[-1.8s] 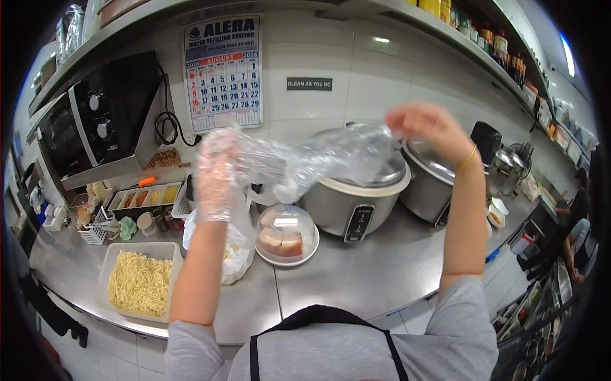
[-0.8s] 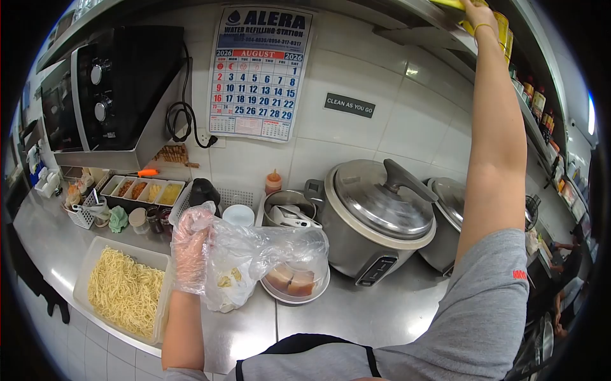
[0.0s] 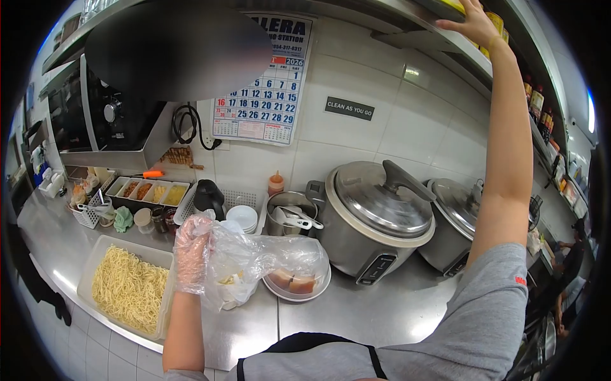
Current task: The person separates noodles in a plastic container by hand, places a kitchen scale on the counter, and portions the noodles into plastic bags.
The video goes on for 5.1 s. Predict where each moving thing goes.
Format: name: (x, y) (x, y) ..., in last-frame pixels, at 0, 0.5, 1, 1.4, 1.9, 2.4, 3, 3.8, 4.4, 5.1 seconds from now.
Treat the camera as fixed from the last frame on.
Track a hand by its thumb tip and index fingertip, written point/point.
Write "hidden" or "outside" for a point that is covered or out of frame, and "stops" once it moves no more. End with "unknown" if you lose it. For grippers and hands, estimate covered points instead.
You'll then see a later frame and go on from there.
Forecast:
yellow kitchen scale: (458, 6) (454, 57) (438, 125) (415, 183) (288, 316) (274, 322) (254, 324) (202, 317) (165, 272) (165, 244)
white plastic bag with contents: (232, 273) (232, 273) (232, 273) (232, 273) (213, 257) (219, 259) stops
left hand: (210, 227)/(208, 224) (196, 262)/(193, 254) unknown

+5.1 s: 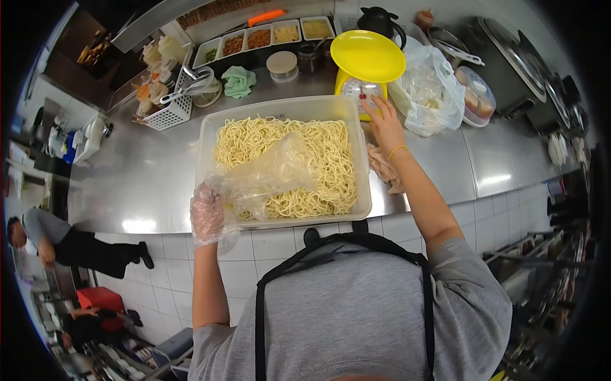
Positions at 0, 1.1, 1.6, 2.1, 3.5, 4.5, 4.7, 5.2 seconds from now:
roll of plastic bags: hidden hidden hidden hidden (375, 214) (498, 272) (539, 260) (404, 41)
left hand: (220, 194)/(219, 181) (218, 174)/(219, 163) (228, 182)/(226, 174) unknown
right hand: (375, 121)/(365, 103) (365, 244)/(365, 241) (338, 218)/(344, 216) (343, 218)/(353, 218) (389, 215)/(391, 215) (514, 279)/(519, 283) (554, 291)/(559, 288) (459, 33)/(459, 23)

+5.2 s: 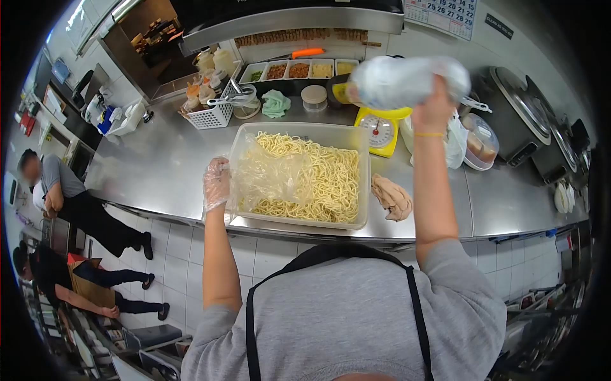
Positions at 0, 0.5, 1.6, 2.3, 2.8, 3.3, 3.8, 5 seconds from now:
roll of plastic bags: (403, 83) (329, 82) (313, 80) stops
white plastic bag with contents: (451, 141) (451, 141) (436, 135) (414, 127) stops
left hand: (227, 168)/(228, 162) (224, 165)/(223, 160) (228, 156)/(227, 152) (242, 142)/(242, 136) (256, 129)/(254, 123) (296, 157)/(287, 128) (316, 165)/(323, 153) (343, 159)/(348, 148)
right hand: (436, 72)/(439, 65) (323, 59)/(337, 50) (441, 151)/(446, 145) (407, 166)/(410, 161) (325, 167)/(319, 165) (306, 143)/(330, 110) (375, 99)/(355, 81) (391, 102)/(366, 82)

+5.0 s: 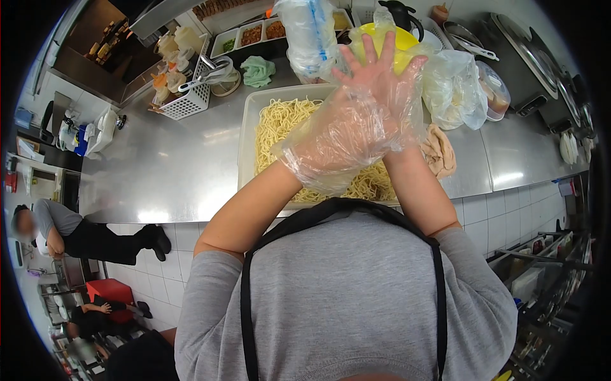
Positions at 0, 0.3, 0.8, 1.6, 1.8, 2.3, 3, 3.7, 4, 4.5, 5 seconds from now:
small clear plastic bag: hidden hidden (278, 27) (366, 127) (346, 127) (345, 128) (284, 70) (282, 103) (284, 112) (286, 104) (257, 101)
handful of noodles: hidden hidden hidden hidden hidden hidden hidden (342, 134) (354, 116) (369, 51) (355, 125)
left hand: (383, 139)/(387, 123) (362, 129)/(361, 108) outside (307, 166)/(321, 158) (299, 169)/(310, 159) (321, 108)/(314, 64) (248, 92)/(259, 72) (276, 127)/(262, 108) (302, 155)/(279, 114) (294, 149)/(269, 108) (236, 123)/(234, 114)
right hand: (434, 61)/(386, 32) (456, 58)/(415, 30) (389, 91)/(364, 92) (438, 79)/(391, 73) (383, 90)/(369, 86) (365, 142)/(366, 141) (342, 139)/(338, 101) (356, 147)/(333, 123) (364, 123)/(347, 98) (360, 61)/(349, 17) (366, 134)/(350, 104)

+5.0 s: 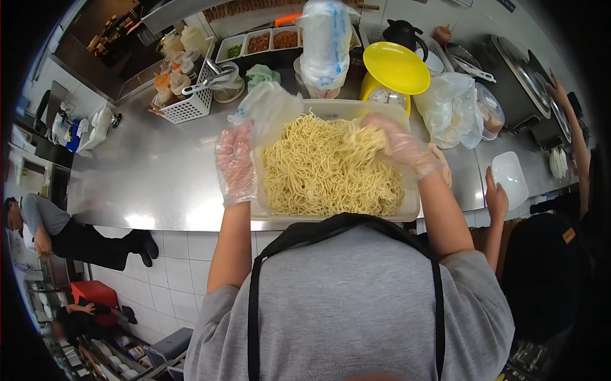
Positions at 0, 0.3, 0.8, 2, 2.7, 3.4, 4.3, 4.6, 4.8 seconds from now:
small clear plastic bag: (270, 112) (293, 131) (292, 160) (328, 125) (323, 131) (330, 67) (335, 129) (317, 131) (321, 136)
handful of noodles: (363, 143) (430, 82) (312, 159) (323, 124) (322, 138) (328, 114) (340, 118) (316, 136) (319, 133)
left hand: (247, 134)/(245, 124) (270, 133)/(270, 114) (316, 159)/(312, 134) (308, 118)/(310, 107) (294, 123)/(315, 101) (332, 75)/(310, 16) (330, 151)/(319, 103) (324, 147)/(312, 102) (318, 142)/(295, 98)
right hand: (373, 152)/(360, 123) (465, 94)/(463, 53) (325, 165)/(316, 148) (317, 135)/(311, 117) (363, 164)/(348, 100) (320, 155)/(314, 105) (349, 121)/(341, 96) (330, 144)/(319, 117) (346, 148)/(340, 104)

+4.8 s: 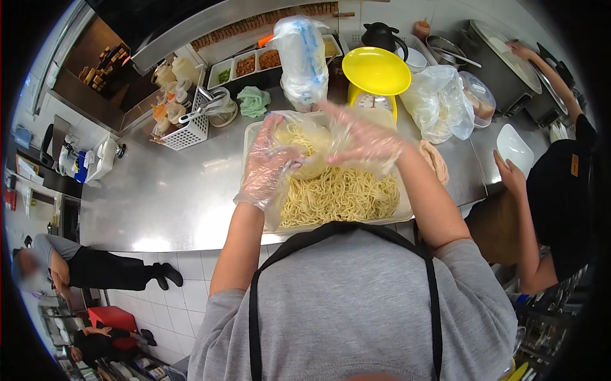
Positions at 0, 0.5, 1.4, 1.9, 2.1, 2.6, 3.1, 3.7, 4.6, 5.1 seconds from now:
small clear plastic bag: (304, 148) (317, 155) (308, 154) (315, 154) (317, 152) (282, 153) (294, 146) (301, 148) (292, 150) (296, 145)
handful of noodles: (301, 145) (321, 139) (310, 144) (341, 133) (342, 105) (278, 137) (293, 139) (290, 142) (287, 146) (296, 151)
left hand: (299, 153)/(276, 116) (318, 146)/(318, 120) (294, 151)/(294, 119) (298, 156)/(303, 133) (303, 158)/(307, 126) (281, 149)/(277, 122) (279, 152)/(276, 116) (317, 155)/(314, 128) (286, 146)/(278, 125) (276, 157)/(277, 127)
right hand: (328, 156)/(318, 115) (337, 142)/(319, 119) (340, 152)/(317, 128) (369, 121)/(356, 103) (364, 84)/(348, 61) (286, 155)/(280, 139) (311, 165)/(296, 97) (302, 155)/(291, 125) (294, 167)/(274, 118) (305, 114)/(273, 84)

